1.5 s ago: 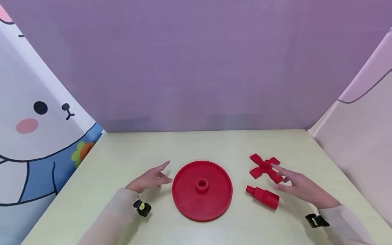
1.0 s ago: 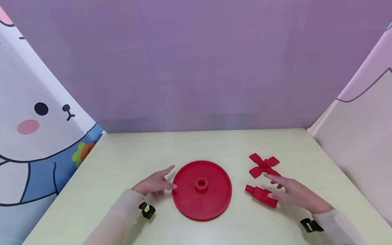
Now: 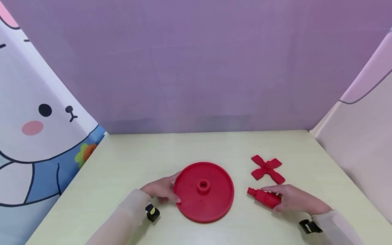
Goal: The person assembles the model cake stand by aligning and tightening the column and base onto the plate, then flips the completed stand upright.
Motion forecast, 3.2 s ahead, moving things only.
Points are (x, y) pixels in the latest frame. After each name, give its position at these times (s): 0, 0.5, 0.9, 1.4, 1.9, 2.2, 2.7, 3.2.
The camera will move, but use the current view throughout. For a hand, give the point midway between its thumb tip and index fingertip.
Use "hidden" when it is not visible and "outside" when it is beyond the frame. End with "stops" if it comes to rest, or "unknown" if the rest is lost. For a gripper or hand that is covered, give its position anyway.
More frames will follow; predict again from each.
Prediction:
red threaded column: (266, 198) (265, 198) (265, 197) (263, 196) (262, 191) (259, 187) (249, 182) (237, 178)
right hand: (267, 202) (265, 203) (264, 202) (264, 198) (262, 194) (259, 191) (249, 185) (237, 182)

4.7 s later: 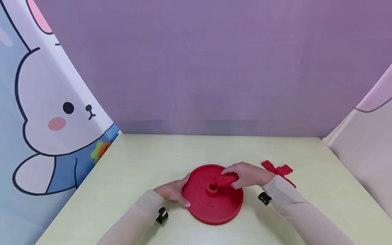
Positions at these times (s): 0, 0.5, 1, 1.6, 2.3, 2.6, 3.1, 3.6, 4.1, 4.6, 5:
red threaded column: (225, 180) (223, 180) (220, 179) (215, 178) (214, 178) (216, 180) (217, 179) (216, 179) (215, 180) stops
right hand: (226, 183) (224, 184) (220, 179) (210, 177) stops

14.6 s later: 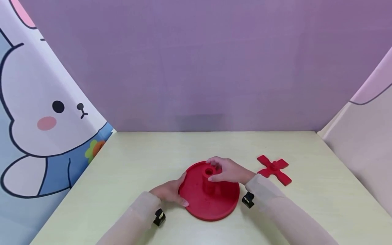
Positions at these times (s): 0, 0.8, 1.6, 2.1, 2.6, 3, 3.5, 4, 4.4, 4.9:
right hand: (206, 172) (207, 175) (208, 176) (207, 173) (206, 174) (206, 172) (229, 167) (262, 165) (279, 171) (284, 177)

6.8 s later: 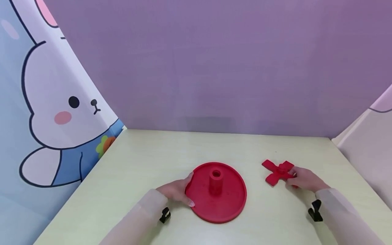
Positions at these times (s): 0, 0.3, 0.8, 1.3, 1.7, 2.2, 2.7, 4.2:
red cross-shaped base: (279, 172) (277, 171) (277, 174) (273, 173) (270, 172) (263, 167) (249, 160) (222, 160)
right hand: (287, 181) (285, 177) (286, 178) (280, 175) (277, 172) (269, 165) (257, 158) (232, 161)

